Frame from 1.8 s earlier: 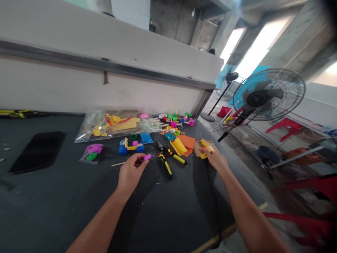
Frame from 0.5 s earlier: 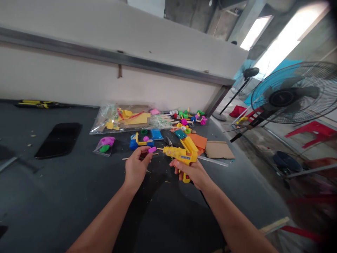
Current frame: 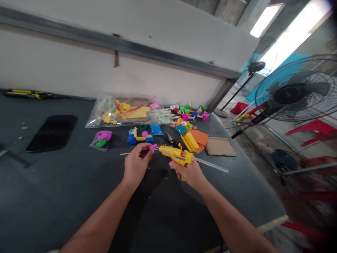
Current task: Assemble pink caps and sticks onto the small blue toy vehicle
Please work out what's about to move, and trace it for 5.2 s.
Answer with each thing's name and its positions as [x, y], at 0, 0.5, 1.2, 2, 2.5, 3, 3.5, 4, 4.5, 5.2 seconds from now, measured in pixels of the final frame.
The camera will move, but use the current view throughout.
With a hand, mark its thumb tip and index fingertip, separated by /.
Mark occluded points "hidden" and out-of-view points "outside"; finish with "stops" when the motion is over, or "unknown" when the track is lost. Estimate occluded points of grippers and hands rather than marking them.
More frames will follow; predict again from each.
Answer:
yellow hot glue gun: [179, 155] [178, 155] [178, 155] [179, 156] [179, 156] [183, 153] [188, 149] [243, 144] [219, 150] [220, 153]
small pink cap: [153, 147] [154, 147] [153, 147] [154, 147] [154, 147] [154, 147] [155, 148] [155, 146] [154, 146] [148, 142]
left hand: [153, 150]/[152, 145] [153, 150]/[152, 146] [153, 150]/[152, 146] [153, 150]/[153, 146] [153, 150]/[152, 146] [153, 150]/[153, 146] [154, 150]/[154, 146] [154, 148]/[153, 144] [154, 148]/[152, 144] [147, 145]/[148, 144]

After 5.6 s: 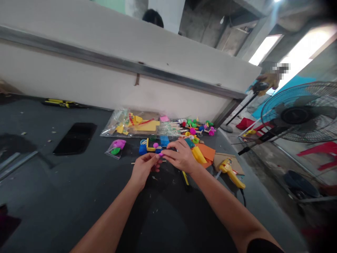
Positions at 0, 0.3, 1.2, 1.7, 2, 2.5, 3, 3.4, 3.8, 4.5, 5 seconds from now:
small pink cap: [161, 155] [163, 152] [162, 146] [161, 146] [161, 146] [161, 146] [161, 146] [161, 146] [160, 147] hidden hidden
left hand: [160, 155]/[160, 158] [158, 153]/[159, 157] [155, 161]/[154, 150] stops
right hand: [165, 156]/[162, 153] [166, 154]/[165, 151] [164, 147]/[164, 146] [163, 147]/[164, 146] [162, 147]/[163, 146] [161, 147]/[163, 146] [161, 148]/[162, 146] [162, 149]/[161, 143] [165, 152]/[160, 145] stops

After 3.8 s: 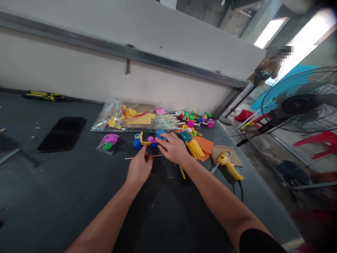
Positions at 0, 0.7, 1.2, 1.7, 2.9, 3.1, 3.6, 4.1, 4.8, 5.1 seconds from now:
right hand: [160, 146]/[155, 139] [157, 147]/[154, 141] [158, 147]/[154, 141] [160, 147]/[155, 140] [152, 154]/[156, 138] stops

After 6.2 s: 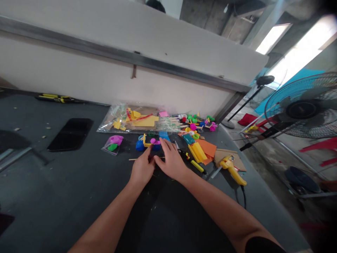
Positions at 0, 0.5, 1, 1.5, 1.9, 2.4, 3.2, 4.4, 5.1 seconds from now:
left hand: [153, 158]/[153, 145] [153, 157]/[152, 145] [154, 157]/[152, 145] [154, 157]/[153, 145] [153, 157]/[152, 145] [153, 157]/[152, 145] [159, 158]/[153, 170] [139, 150]/[141, 139] [140, 150]/[141, 139]
right hand: [156, 157]/[159, 139] [156, 156]/[158, 141] [158, 155]/[158, 141] [158, 155]/[158, 142] [154, 155]/[155, 138] [154, 155]/[153, 140] [169, 149]/[166, 138] [161, 150]/[159, 137] [162, 150]/[159, 149]

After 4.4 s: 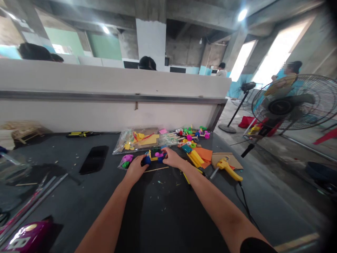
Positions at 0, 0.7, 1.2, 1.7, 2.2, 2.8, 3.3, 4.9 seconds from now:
left hand: [147, 164]/[147, 155] [148, 163]/[148, 155] [148, 164]/[148, 155] [148, 164]/[148, 155] [148, 163]/[148, 154] [138, 162]/[144, 155] [108, 152]/[94, 155] unknown
right hand: [165, 160]/[161, 151] [165, 160]/[163, 160] [161, 165]/[159, 162] [163, 160]/[163, 162] [162, 158]/[162, 154] [168, 157]/[167, 146] stops

